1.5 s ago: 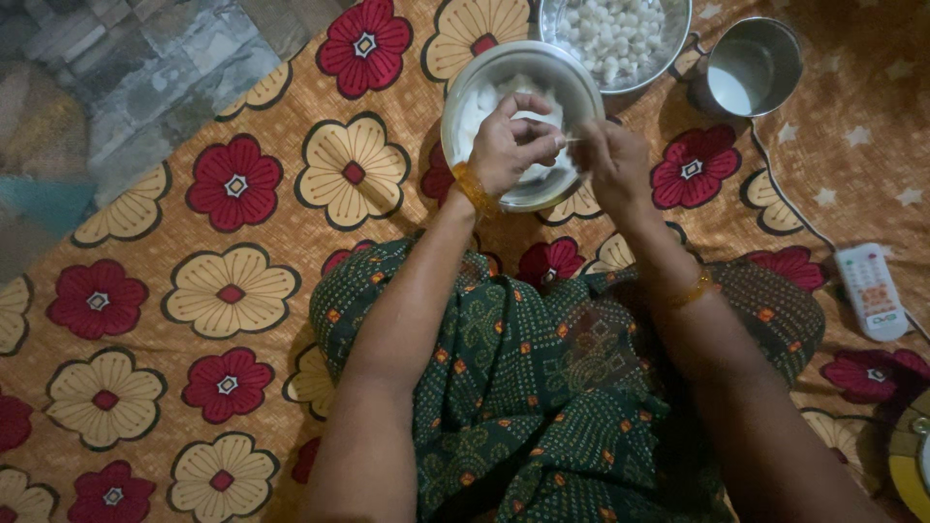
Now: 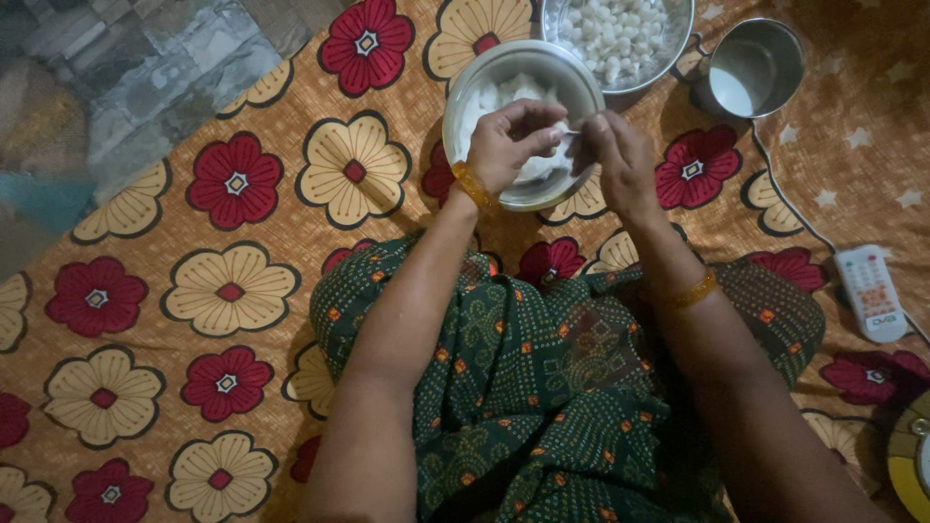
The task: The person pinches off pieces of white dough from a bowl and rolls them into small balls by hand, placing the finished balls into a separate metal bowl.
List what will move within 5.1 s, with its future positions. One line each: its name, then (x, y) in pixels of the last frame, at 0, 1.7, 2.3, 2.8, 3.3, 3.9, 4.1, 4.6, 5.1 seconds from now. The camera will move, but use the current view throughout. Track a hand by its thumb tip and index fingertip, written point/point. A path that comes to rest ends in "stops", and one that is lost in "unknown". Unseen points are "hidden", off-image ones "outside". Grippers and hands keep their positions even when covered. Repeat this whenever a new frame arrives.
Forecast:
small white dough piece: hidden hidden hidden hidden hidden (576, 126) (582, 129) (566, 133) (556, 130)
left hand: (557, 133)/(561, 112) (496, 84)/(500, 72) (496, 81)/(496, 68) (522, 100)/(515, 80) (516, 157)/(533, 108) (517, 154)/(532, 90) (519, 115)/(534, 74) (561, 144)/(566, 107) (549, 133)/(552, 105)

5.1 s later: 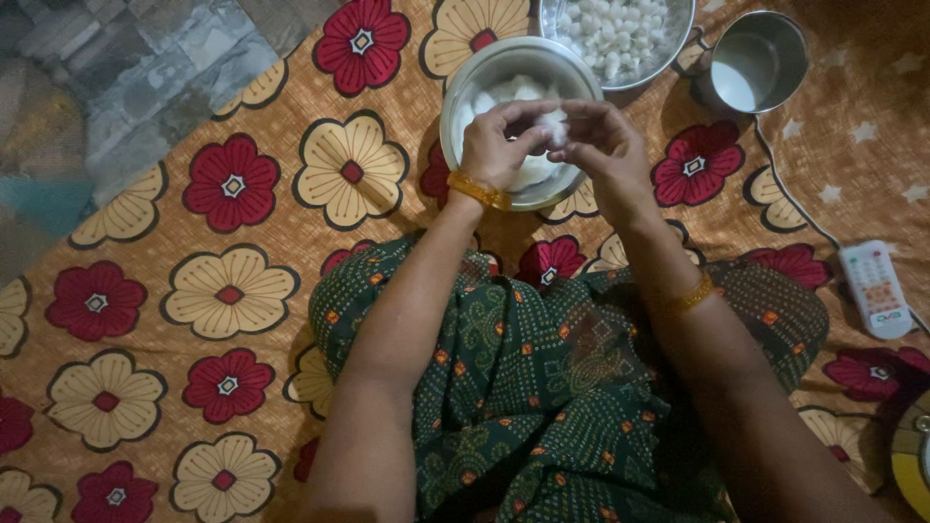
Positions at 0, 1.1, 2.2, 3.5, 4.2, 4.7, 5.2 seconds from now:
left hand: (547, 131)/(550, 102) (559, 132)/(558, 119) (545, 122)/(566, 117) (544, 133)/(547, 130) (547, 133)/(544, 113) (551, 123)/(546, 105) (557, 121)/(550, 101)
right hand: (567, 145)/(569, 113) (570, 133)/(573, 124) (571, 128)/(580, 119) (561, 141)/(583, 128) (574, 154)/(578, 106) (578, 125)/(581, 117) (575, 136)/(580, 113)

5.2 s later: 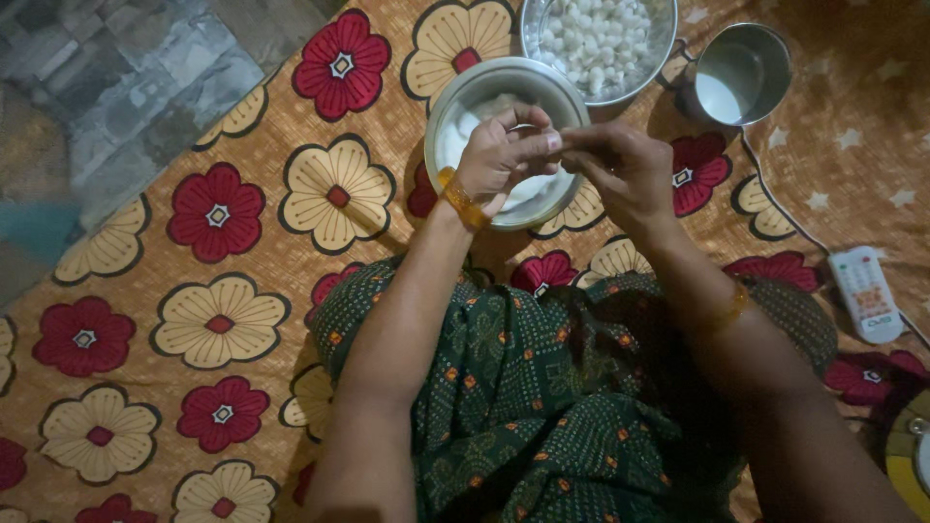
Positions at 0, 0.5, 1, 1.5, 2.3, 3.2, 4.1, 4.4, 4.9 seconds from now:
left hand: (550, 141)/(542, 122) (562, 147)/(546, 127) (548, 142)/(533, 126) (550, 143)/(541, 125) (556, 149)/(558, 129) (547, 139)/(549, 121) (490, 91)/(488, 76) (485, 93)/(483, 80) (501, 104)/(495, 87)
right hand: (568, 155)/(572, 134) (576, 132)/(585, 151) (590, 123)/(580, 117) (569, 142)/(576, 138) (593, 128)/(573, 146) (577, 133)/(591, 138) (660, 19)/(666, 0) (539, 164)/(539, 131) (510, 176)/(516, 142)

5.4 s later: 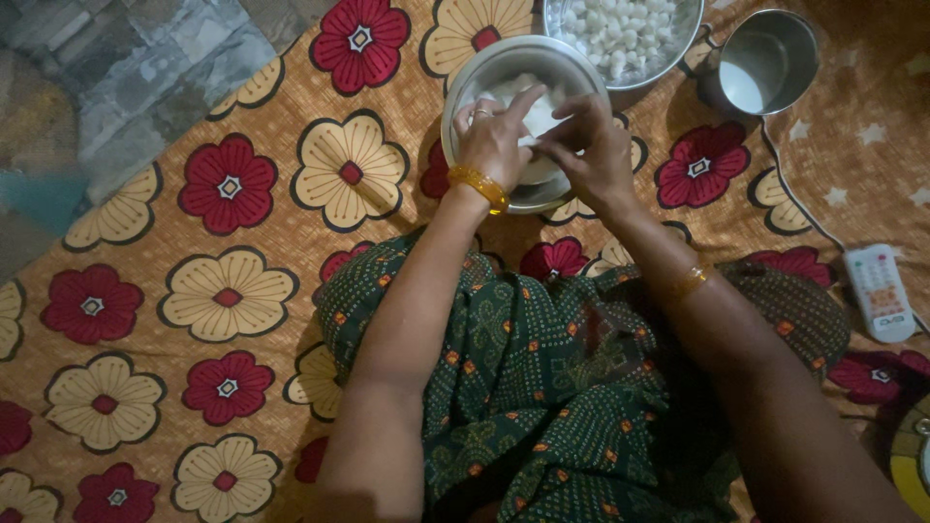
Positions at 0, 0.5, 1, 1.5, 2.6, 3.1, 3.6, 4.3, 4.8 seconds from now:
small white dough piece: hidden hidden (603, 100) (576, 120) (564, 116) (567, 121) (568, 129) (569, 118) (559, 116)
left hand: (526, 148)/(543, 86) (524, 148)/(536, 81) (528, 145)/(531, 69) (565, 133)/(569, 91) (558, 119)/(556, 107) (562, 119)/(563, 107) (568, 131)/(568, 120) (544, 111)/(553, 95) (557, 119)/(558, 100)
right hand: (540, 143)/(563, 113) (551, 138)/(573, 117) (619, 100)/(645, 77) (591, 116)/(592, 106) (568, 122)/(575, 104) (574, 116)/(580, 98) (579, 120)/(582, 107) (582, 112)/(588, 99) (582, 115)/(574, 108)

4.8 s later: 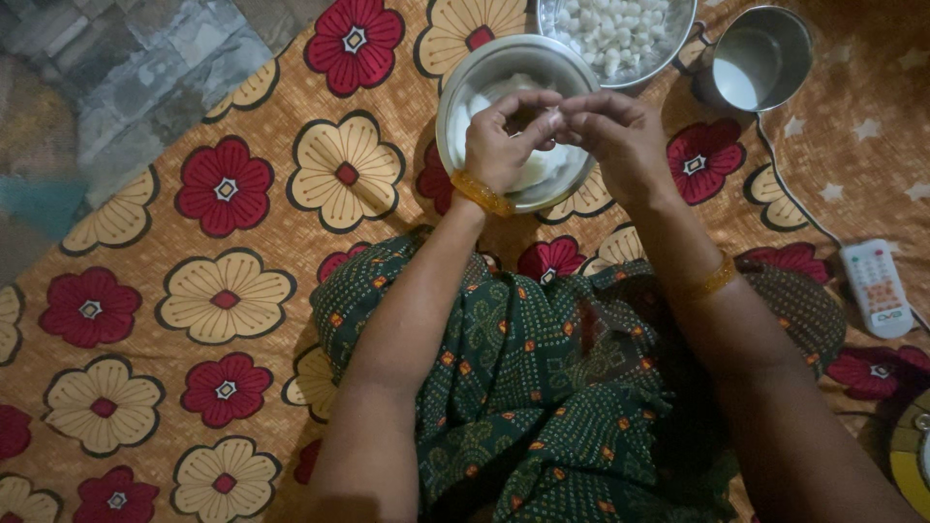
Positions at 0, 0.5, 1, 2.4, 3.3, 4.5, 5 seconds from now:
left hand: (555, 118)/(555, 99) (539, 99)/(552, 101) (541, 121)/(542, 99) (549, 121)/(541, 89) (554, 125)/(547, 87) (557, 123)/(548, 83) (558, 115)/(557, 81)
right hand: (580, 114)/(571, 107) (576, 113)/(587, 104) (597, 95)/(605, 69) (565, 134)/(578, 107) (569, 122)/(576, 113) (565, 126)/(576, 112) (607, 95)/(599, 122)

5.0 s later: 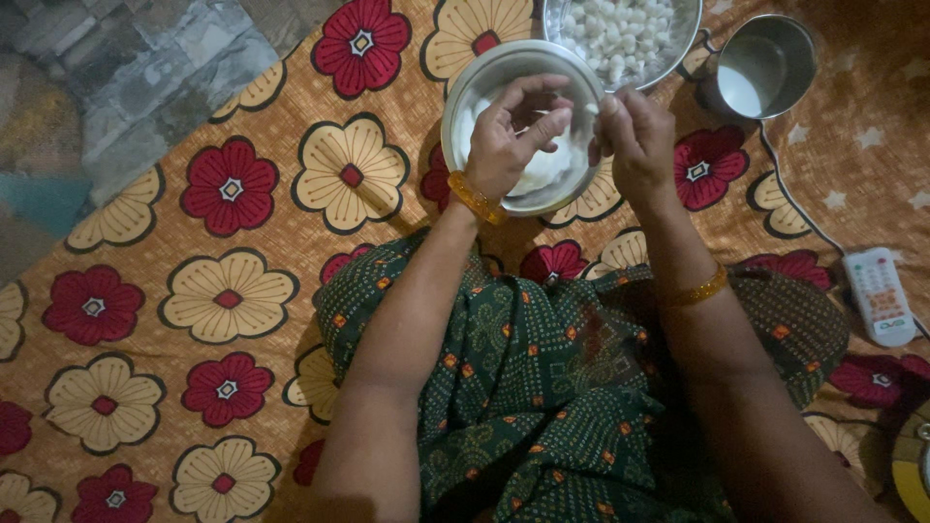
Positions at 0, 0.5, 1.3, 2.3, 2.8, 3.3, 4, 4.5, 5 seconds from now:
left hand: (562, 118)/(562, 84) (565, 120)/(567, 103) (562, 119)/(565, 105) (562, 118)/(567, 105) (559, 116)/(569, 107) (577, 133)/(579, 103) (563, 121)/(564, 102) (524, 89)/(524, 71) (494, 68)/(494, 53)
right hand: (612, 99)/(603, 126) (607, 102)/(587, 119) (570, 128)/(593, 116) (573, 131)/(601, 107) (588, 111)/(595, 118) (609, 98)/(598, 129) (580, 124)/(588, 113) outside/(700, 22) (677, 24)/(690, 2)

